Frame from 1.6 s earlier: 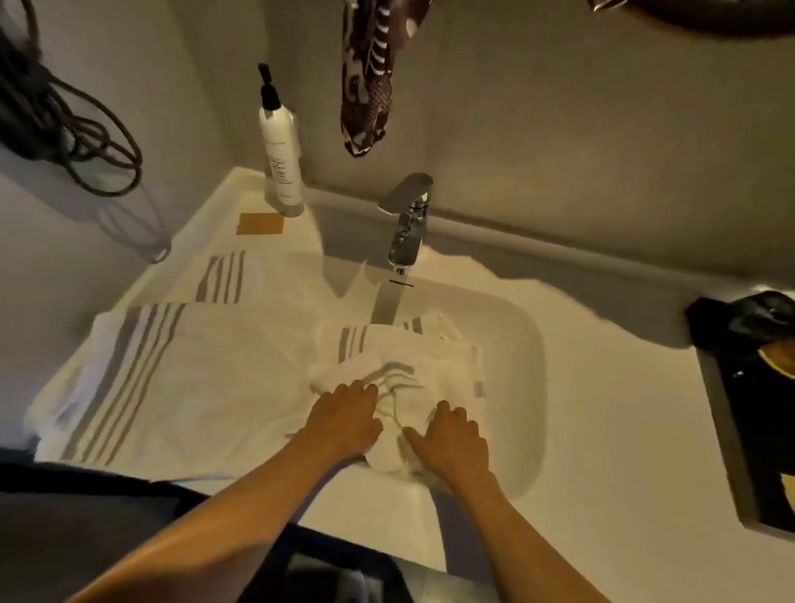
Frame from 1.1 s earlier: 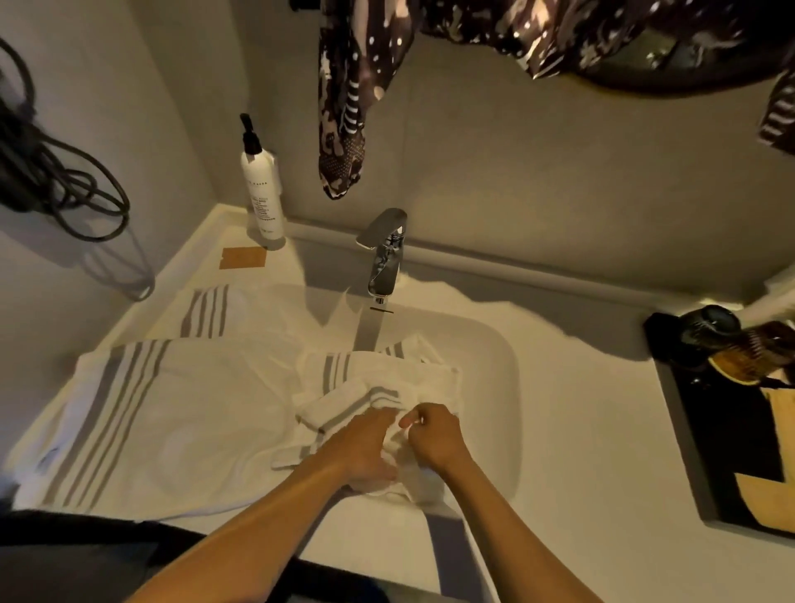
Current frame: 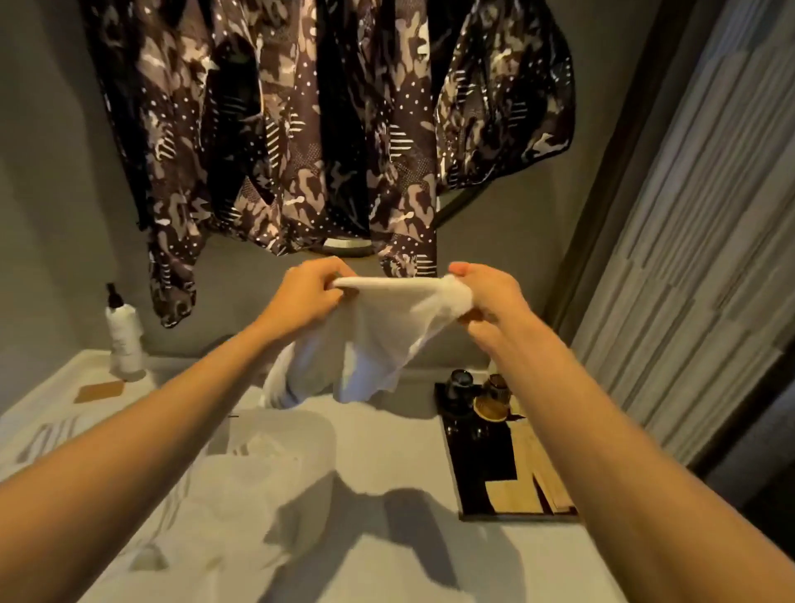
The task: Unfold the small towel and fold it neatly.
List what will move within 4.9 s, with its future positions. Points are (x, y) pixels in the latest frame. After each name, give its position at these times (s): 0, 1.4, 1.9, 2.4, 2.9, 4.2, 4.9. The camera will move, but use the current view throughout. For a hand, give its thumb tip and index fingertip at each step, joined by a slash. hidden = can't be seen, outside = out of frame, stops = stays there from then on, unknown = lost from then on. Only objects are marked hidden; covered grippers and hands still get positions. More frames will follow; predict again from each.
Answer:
small white towel with gray stripes: (363, 333) (353, 430) (377, 472) (368, 571) (367, 542) (421, 563) (390, 567)
left hand: (336, 293)/(352, 289) (338, 361)/(326, 356) (316, 514)/(329, 505) (284, 579)/(296, 572) (309, 493)/(301, 467) (382, 541)/(395, 545) (382, 593)/(378, 544)
right hand: (453, 287)/(446, 267) (450, 353)/(443, 358) (465, 528)/(454, 517) (453, 557)/(462, 570) (413, 483)/(416, 468) (455, 507)/(461, 502) (393, 560)/(400, 522)

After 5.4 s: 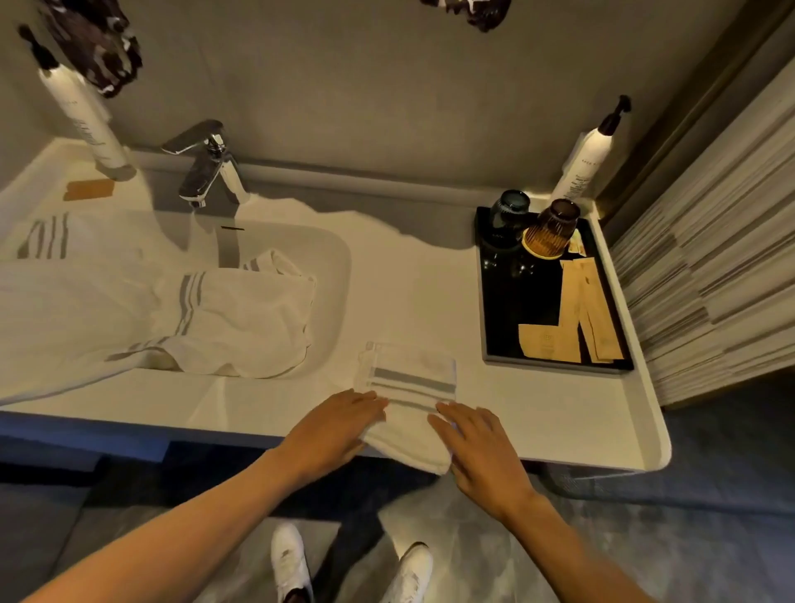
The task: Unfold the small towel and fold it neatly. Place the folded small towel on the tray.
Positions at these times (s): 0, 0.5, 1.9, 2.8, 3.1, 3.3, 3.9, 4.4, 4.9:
small white towel with gray stripes: (407, 404) (416, 372) (518, 276) (529, 265) stops
small white towel with gray stripes: (234, 321) (234, 321) (234, 321) (234, 321) (234, 321) (234, 321) (238, 319) (222, 253) (411, 195)
left hand: (371, 446)/(388, 415) (394, 347)/(374, 337) (505, 294)/(517, 277) (467, 255)/(467, 244) (286, 290)/(284, 291) (232, 339)/(224, 327) (212, 369)/(201, 374) (240, 163)/(236, 170) (362, 137)/(375, 118)
right hand: (450, 462)/(432, 419) (451, 374)/(469, 390) (534, 284)/(532, 270) (490, 231)/(486, 231) (341, 244)/(338, 253) (284, 304)/(288, 301) (276, 333)/(296, 322) (272, 206)/(267, 211) (495, 177)/(487, 152)

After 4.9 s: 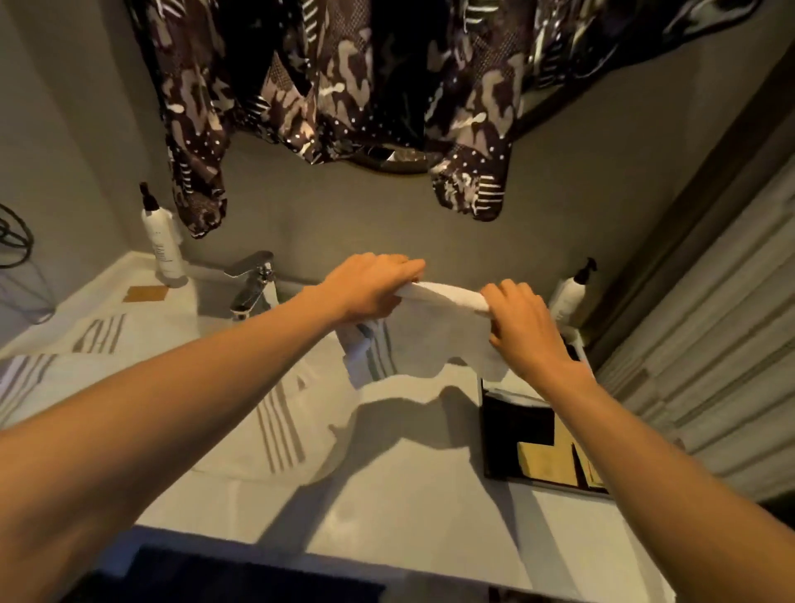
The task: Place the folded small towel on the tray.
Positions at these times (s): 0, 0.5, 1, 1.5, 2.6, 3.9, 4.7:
small white towel with gray stripes: (429, 333) (404, 482) (396, 481) (403, 480) (484, 497) (429, 499) (407, 485)
left hand: (396, 294)/(407, 282) (312, 526)/(327, 525) (317, 442)/(319, 432) (397, 480)/(401, 444) (429, 509)/(430, 488) (409, 524)/(415, 504) (403, 467)/(388, 426)
right hand: (495, 326)/(489, 308) (462, 552)/(456, 535) (477, 459)/(478, 471) (420, 478)/(427, 452) (543, 489)/(556, 494) (462, 511)/(471, 516) (401, 517)/(411, 482)

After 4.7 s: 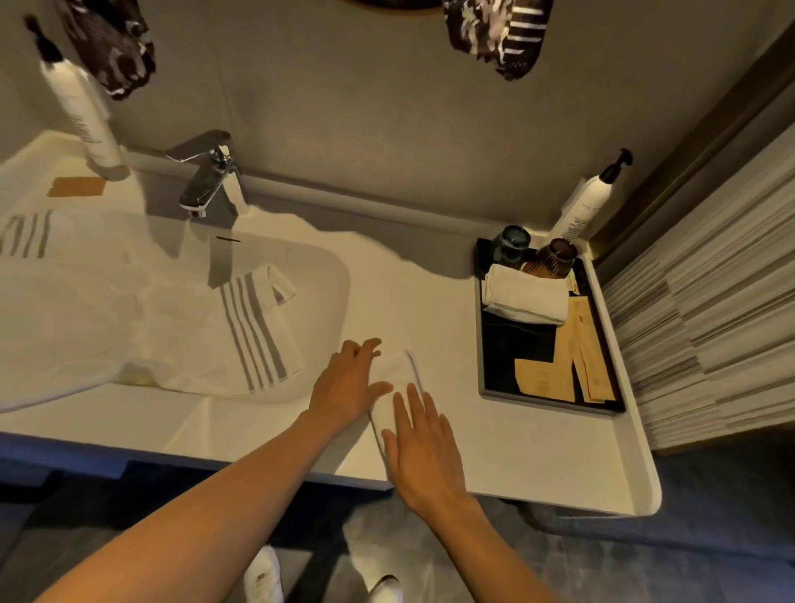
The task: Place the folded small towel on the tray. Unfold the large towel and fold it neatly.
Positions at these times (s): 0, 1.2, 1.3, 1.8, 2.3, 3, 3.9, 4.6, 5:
small white towel with gray stripes: (395, 398) (520, 335) (527, 340) (530, 333) stops
large white towel with gray stripes: (118, 323) (118, 323) (118, 323) (118, 323) (118, 323) (25, 243) (396, 440) (405, 411) (484, 416)
left hand: (392, 382)/(376, 340) (517, 313)/(490, 307) (534, 314)/(516, 294) (515, 331)/(512, 321) (191, 374)/(189, 361) (147, 224)/(145, 229) (435, 513)/(422, 503) (432, 498)/(434, 479) (442, 445)/(442, 431)
right hand: (389, 431)/(400, 397) (561, 323)/(575, 321) (568, 319)/(584, 314) (540, 295)/(529, 287) (251, 352)/(254, 351) (286, 260)/(289, 271) (533, 466)/(550, 456) (535, 338)/(544, 351) (627, 377)/(629, 385)

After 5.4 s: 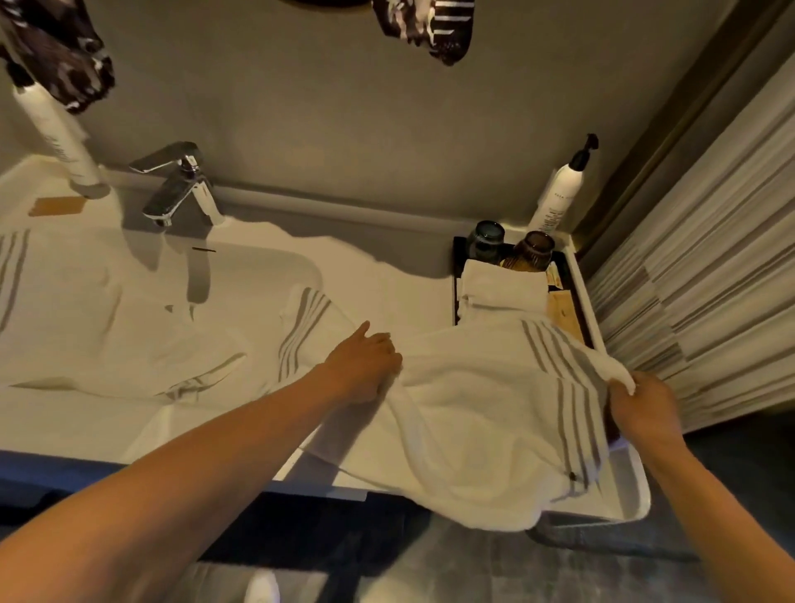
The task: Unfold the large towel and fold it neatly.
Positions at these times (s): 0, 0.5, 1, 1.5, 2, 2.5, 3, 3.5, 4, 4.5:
large white towel with gray stripes: (447, 410) (449, 405) (442, 412) (440, 350) (421, 444) (447, 448) (330, 398) (309, 426) (353, 399) (371, 400)
left hand: (380, 374)/(393, 365) (303, 409)/(283, 367) (273, 390)/(252, 387) (229, 247)/(233, 248) (246, 412)/(233, 391) (435, 445)/(447, 432) (222, 357)/(270, 388) (206, 420)/(220, 359) (262, 369)/(252, 340) (445, 329)/(438, 317)
right hand: (619, 380)/(608, 390) (617, 363)/(612, 377) (606, 467)/(617, 459) (684, 331)/(677, 328) (627, 435)/(639, 443) (694, 365)/(700, 365) (224, 339)/(241, 348) (364, 366)/(398, 343) (418, 304)/(446, 307) (435, 406)/(424, 391)

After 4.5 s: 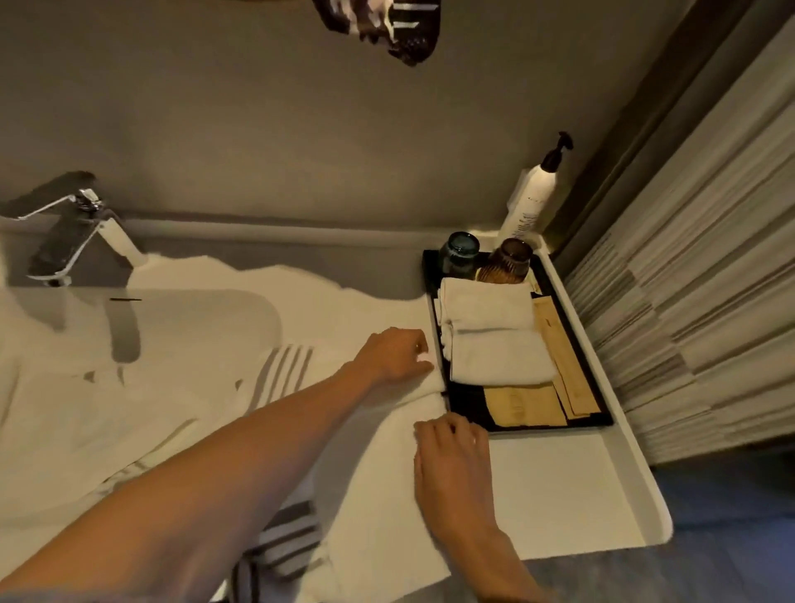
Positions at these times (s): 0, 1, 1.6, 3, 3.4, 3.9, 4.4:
large white towel with gray stripes: (360, 466) (361, 438) (343, 455) (290, 429) (310, 418) (323, 414) (332, 455)
left hand: (432, 365)/(422, 349) (397, 302)/(392, 290) (223, 552)/(237, 539) (231, 330)/(251, 331) (232, 317)/(240, 307) (309, 396)/(323, 369) (351, 530)/(341, 475)
right hand: (434, 460)/(419, 445) (412, 487)/(407, 454) (431, 486)/(421, 459) (234, 314)/(241, 304) (357, 301)/(363, 289) (355, 368)/(370, 340) (380, 492)/(398, 439)

